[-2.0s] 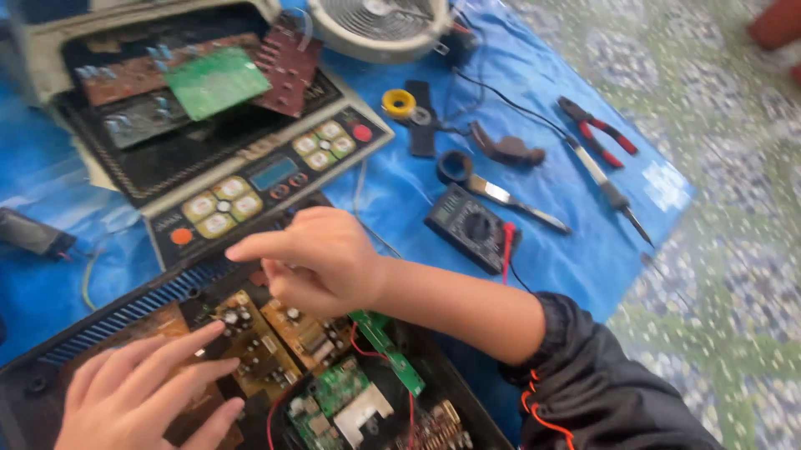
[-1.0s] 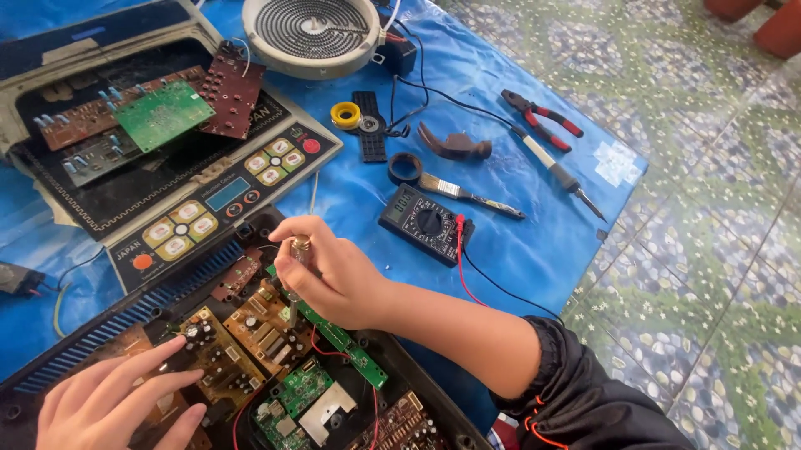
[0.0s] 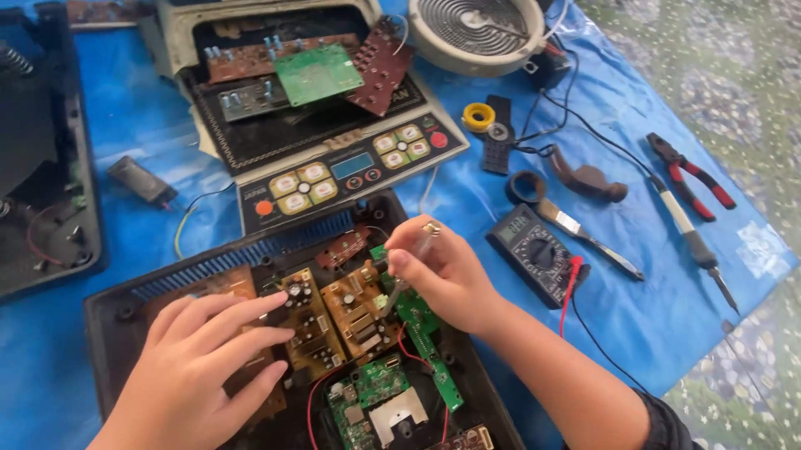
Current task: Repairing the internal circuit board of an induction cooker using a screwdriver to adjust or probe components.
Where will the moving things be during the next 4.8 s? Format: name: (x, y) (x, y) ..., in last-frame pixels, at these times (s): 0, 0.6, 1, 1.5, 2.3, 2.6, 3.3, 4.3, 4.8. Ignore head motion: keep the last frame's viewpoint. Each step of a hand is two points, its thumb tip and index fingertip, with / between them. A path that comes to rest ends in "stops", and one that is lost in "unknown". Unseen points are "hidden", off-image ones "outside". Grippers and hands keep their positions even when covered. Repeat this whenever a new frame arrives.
clear-handled tester screwdriver: (411, 266) (414, 278) (414, 278) (417, 284) (419, 285) (419, 288) (417, 291) (416, 291) (424, 286)
right hand: (396, 254)/(388, 252) (412, 260)/(413, 277) (409, 260)/(412, 276) (409, 267)/(414, 281) (412, 267)/(415, 282) (413, 271)/(414, 284) (410, 273)/(412, 288) (410, 275)/(410, 290) (419, 268)/(423, 287)

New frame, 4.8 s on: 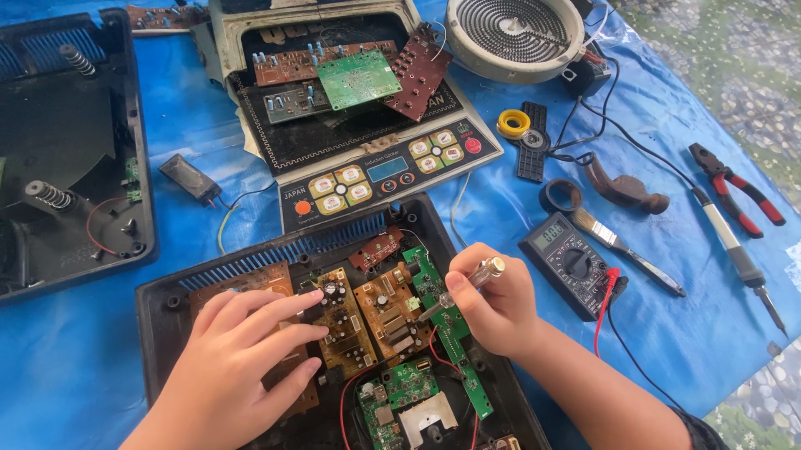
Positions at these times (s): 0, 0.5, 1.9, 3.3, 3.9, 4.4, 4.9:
right hand: (454, 272)/(457, 292) (462, 269)/(462, 285) (469, 261)/(468, 284) (467, 262)/(467, 283) (466, 262)/(465, 282) (456, 269)/(458, 288) (451, 284)/(452, 302)

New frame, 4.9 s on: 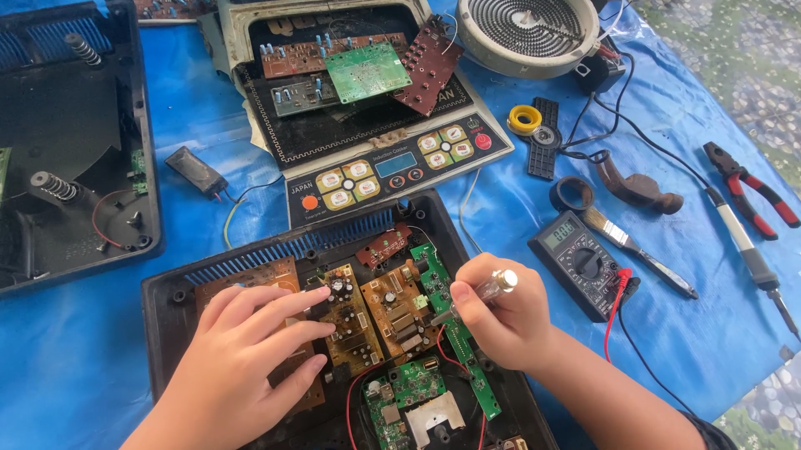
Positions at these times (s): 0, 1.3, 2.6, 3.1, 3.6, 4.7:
clear-handled tester screwdriver: (469, 301) (453, 297) (458, 298) (464, 289) (461, 291) (455, 294)
right hand: (461, 282)/(461, 301) (437, 284)/(448, 306) (439, 293)/(451, 309) (449, 278)/(464, 309) (444, 281)/(459, 306) (434, 287)/(446, 306)

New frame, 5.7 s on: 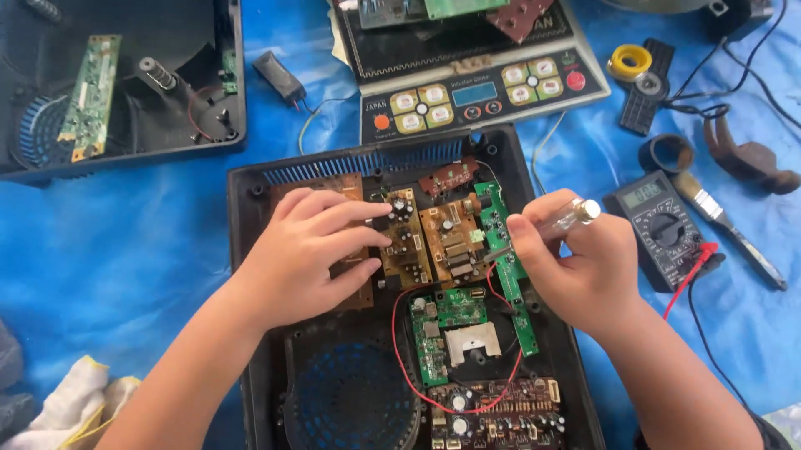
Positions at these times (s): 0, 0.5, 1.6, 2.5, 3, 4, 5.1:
clear-handled tester screwdriver: (536, 234) (531, 243) (513, 265) (515, 284) (530, 300) (496, 303) (495, 303)
right hand: (521, 219)/(527, 241) (518, 225)/(520, 244) (497, 246)/(498, 271) (491, 271)/(500, 289) (512, 292)/(514, 293) (474, 301)/(481, 300) (471, 304)/(483, 298)

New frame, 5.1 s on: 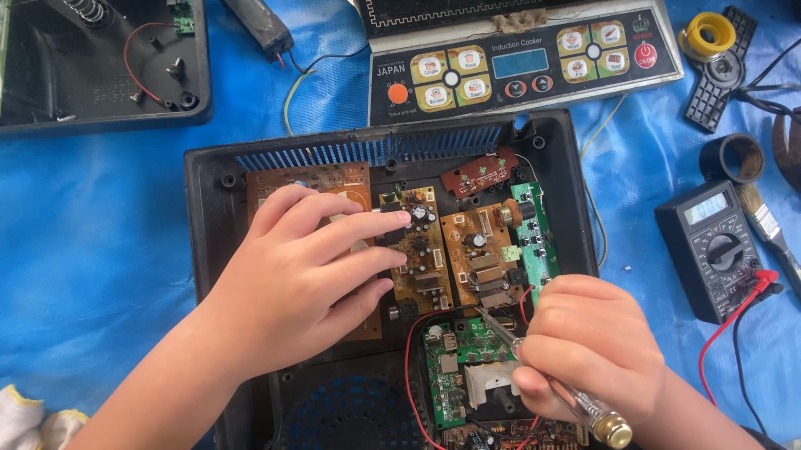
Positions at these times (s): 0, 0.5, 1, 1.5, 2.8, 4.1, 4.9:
clear-handled tester screwdriver: (551, 373) (552, 372) (553, 371) (556, 370) (550, 373) (587, 320) (628, 323)
right hand: (522, 377)/(528, 354) (529, 377)/(528, 357) (533, 367)/(528, 355) (533, 368)/(531, 353) (526, 376)/(527, 359) (555, 295)/(555, 317) (603, 292)/(597, 302)

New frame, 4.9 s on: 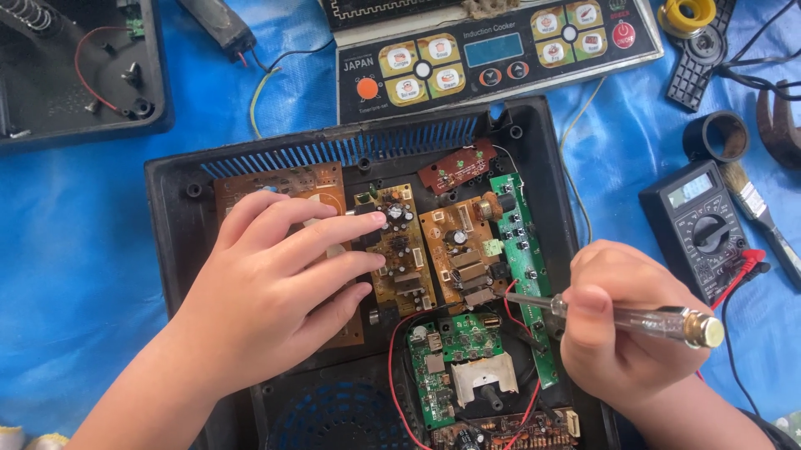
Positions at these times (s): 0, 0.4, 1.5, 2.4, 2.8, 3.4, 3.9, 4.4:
clear-handled tester screwdriver: (611, 315) (596, 291) (586, 285) (579, 286) (575, 272) (550, 284) (549, 292) (542, 287)
right hand: (584, 285)/(580, 294) (571, 263)/(569, 278) (560, 263)/(556, 278) (545, 254)/(553, 279) (550, 256)/(549, 260) (520, 265)/(530, 267) (521, 270)/(540, 287) (515, 269)/(523, 273)

